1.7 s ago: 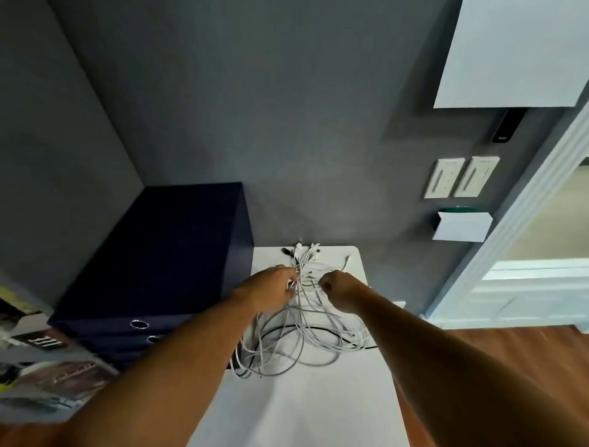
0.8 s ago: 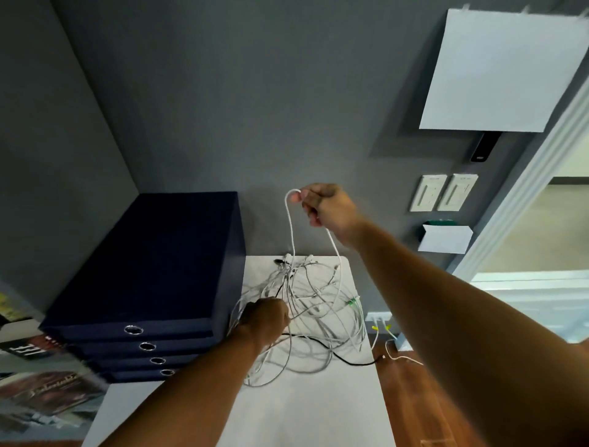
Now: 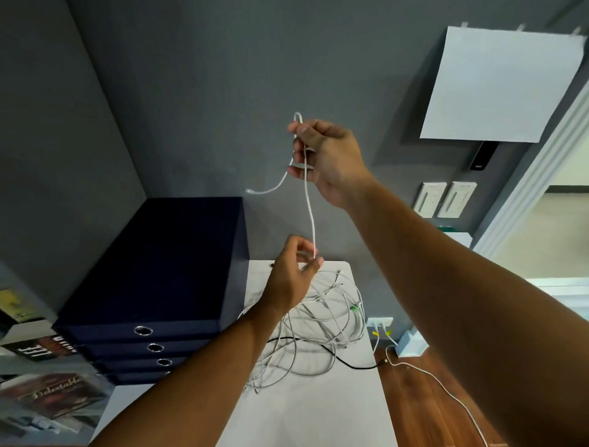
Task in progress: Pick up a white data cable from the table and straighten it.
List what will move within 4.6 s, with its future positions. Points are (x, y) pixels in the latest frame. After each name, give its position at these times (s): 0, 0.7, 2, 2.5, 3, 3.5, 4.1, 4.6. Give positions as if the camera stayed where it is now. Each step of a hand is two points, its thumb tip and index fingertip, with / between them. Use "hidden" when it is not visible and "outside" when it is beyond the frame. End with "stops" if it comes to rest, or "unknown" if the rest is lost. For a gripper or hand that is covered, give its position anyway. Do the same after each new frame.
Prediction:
white data cable: (308, 203) (336, 180) (381, 293) (405, 235) (394, 316) (278, 345) (226, 396) (194, 431)
left hand: (319, 257)/(313, 248) (273, 293)/(282, 306) (296, 269)/(307, 271) (343, 316)/(346, 335) (300, 311)/(306, 329) (275, 345)/(278, 358) (211, 399)/(215, 408) (154, 427)/(155, 429)
right hand: (298, 131)/(288, 134) (360, 24)/(357, 25) (381, 291)/(382, 308) (427, 219)/(421, 238) (409, 293)/(400, 287) (288, 343)/(277, 345) (231, 394)/(254, 411) (197, 428)/(228, 435)

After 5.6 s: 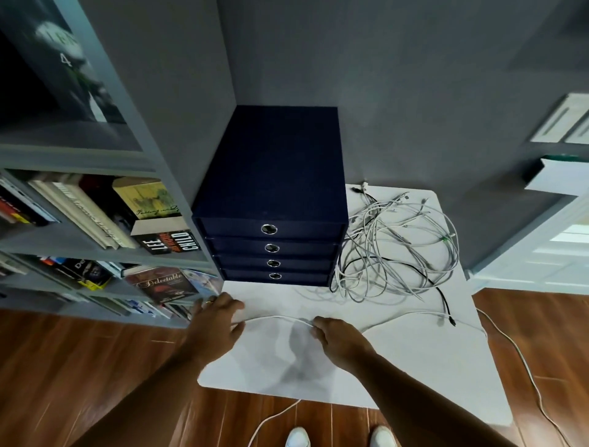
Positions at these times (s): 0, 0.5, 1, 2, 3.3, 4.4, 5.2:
white data cable: (308, 323) (324, 333) (351, 330) (362, 332) (380, 329) (363, 332) (348, 329)
left hand: (242, 325)/(241, 309) (310, 329)/(309, 328) (291, 325)/(291, 325) (394, 335)/(395, 325) (364, 328)/(368, 331) (353, 330)/(350, 328) (331, 320)/(345, 331)
right hand: (315, 327)/(316, 333) (332, 330)/(326, 325) (412, 334)/(413, 342) (402, 334)/(398, 338) (500, 346)/(491, 348) (403, 334)/(391, 331) (362, 330)/(371, 343)

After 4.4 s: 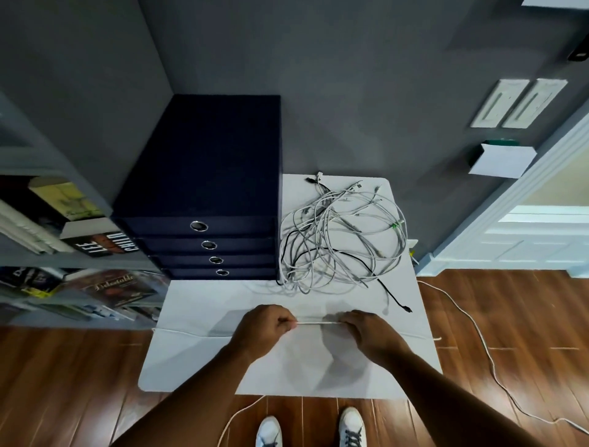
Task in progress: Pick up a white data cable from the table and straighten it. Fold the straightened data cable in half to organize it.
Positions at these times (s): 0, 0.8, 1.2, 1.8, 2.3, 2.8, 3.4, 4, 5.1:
white data cable: (308, 323) (291, 321) (303, 310) (302, 326) (317, 322) (321, 336) (321, 325) (336, 339) (372, 310)
light gray data cable: hidden hidden hidden hidden hidden hidden (318, 230) (326, 135) (341, 248)
tangled pile of cables: (339, 236) (339, 236) (339, 236) (339, 236) (339, 236) (339, 236) (335, 230) (320, 224) (367, 233)
left hand: (297, 321)/(295, 320) (275, 313)/(290, 323) (256, 307)/(269, 308) (227, 308)/(232, 305) (203, 289)/(218, 286) (223, 270)/(242, 282) (222, 264)/(241, 281) (233, 263)/(251, 280) (308, 225)/(331, 233)
right hand: (346, 322)/(336, 319) (305, 321)/(314, 333) (334, 319)/(323, 310) (320, 321)/(319, 326) (351, 320)/(350, 325) (312, 242)/(321, 256) (315, 229)/(313, 228) (332, 142)/(333, 123) (357, 249)/(349, 242)

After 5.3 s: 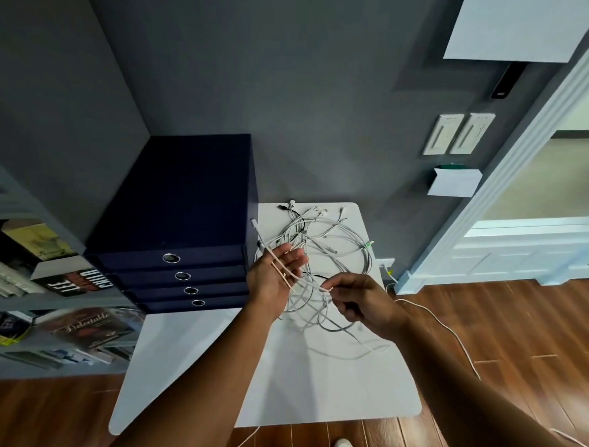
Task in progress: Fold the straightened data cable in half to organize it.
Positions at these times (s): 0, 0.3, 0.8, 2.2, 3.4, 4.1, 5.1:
white data cable: (348, 332) (351, 324) (343, 327) (328, 332) (327, 315) (330, 315) (330, 319)
light gray data cable: (320, 288) (330, 298) (329, 290) (306, 351) (323, 359) (333, 355) (336, 346)
left hand: (279, 251)/(293, 249) (269, 245)/(285, 244) (280, 245)/(288, 257) (319, 290)/(307, 281) (299, 246)/(300, 262) (298, 262)/(299, 259) (298, 273)/(301, 273)
right hand: (330, 295)/(323, 291) (347, 306)/(341, 305) (359, 267)/(365, 279) (318, 277)/(329, 278) (316, 266)/(311, 266) (314, 243)/(309, 249) (333, 217)/(330, 212)

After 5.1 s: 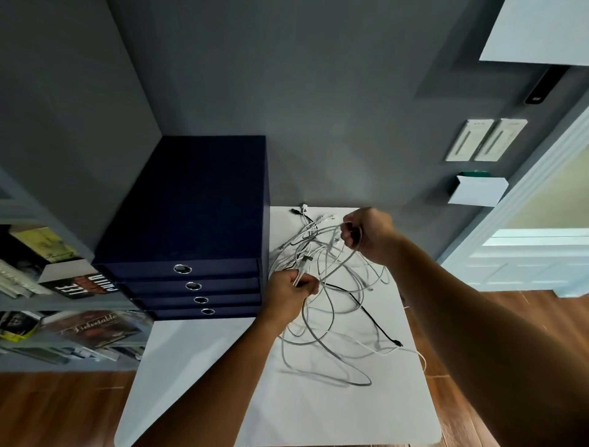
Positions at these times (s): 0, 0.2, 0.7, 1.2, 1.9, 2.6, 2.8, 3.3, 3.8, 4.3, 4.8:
white data cable: (348, 338) (349, 340) (351, 339) (357, 335) (363, 334) (369, 345) (364, 338) (333, 335) (327, 324) (301, 357) (268, 355)
light gray data cable: (354, 369) (356, 370) (356, 364) (367, 370) (362, 379) (347, 399) (352, 396) (368, 395) (362, 354) (314, 360) (278, 361)
left hand: (315, 287)/(318, 288) (315, 288)/(319, 286) (316, 284)/(320, 283) (327, 274)/(327, 270) (325, 269)/(326, 269) (311, 251)/(311, 279) (314, 247)/(317, 276) (289, 250)/(303, 275) (279, 256)/(282, 290) (209, 302)/(213, 331) (141, 345)/(148, 345)
right hand: (353, 228)/(351, 223) (337, 239)/(333, 234) (345, 224)/(337, 219) (346, 238)/(330, 235) (393, 213)/(384, 199) (431, 290)/(437, 292) (360, 296)/(349, 289) (303, 312)/(306, 336) (325, 323)/(332, 347) (317, 362)/(309, 373) (260, 355)/(265, 366)

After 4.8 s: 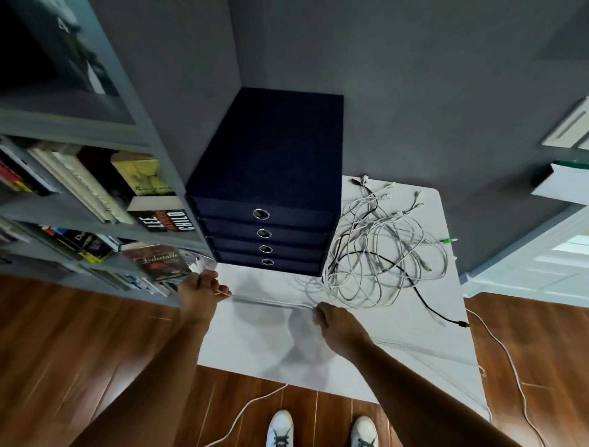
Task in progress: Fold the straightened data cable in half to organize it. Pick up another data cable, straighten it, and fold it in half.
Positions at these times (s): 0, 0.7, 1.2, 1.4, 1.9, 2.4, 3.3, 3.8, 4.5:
white data cable: (322, 311) (312, 317) (324, 323) (334, 328) (341, 327) (344, 326) (386, 337) (374, 330) (340, 316)
light gray data cable: (331, 318) (323, 322) (333, 327) (342, 332) (346, 329) (348, 328) (390, 341) (379, 333) (344, 318)
left hand: (210, 280)/(217, 280) (188, 301)/(186, 314) (300, 305)/(305, 303) (302, 307)/(303, 314) (303, 312)/(294, 322) (301, 317)/(294, 328) (389, 340)/(389, 344) (373, 334)/(379, 336) (325, 317)/(327, 320)
right hand: (315, 309)/(317, 320) (298, 312)/(299, 306) (301, 313)/(303, 313) (306, 315)/(307, 314) (355, 330)/(357, 332) (403, 332)/(400, 333) (436, 345)/(427, 346) (475, 344)/(467, 341) (484, 351)/(483, 361)

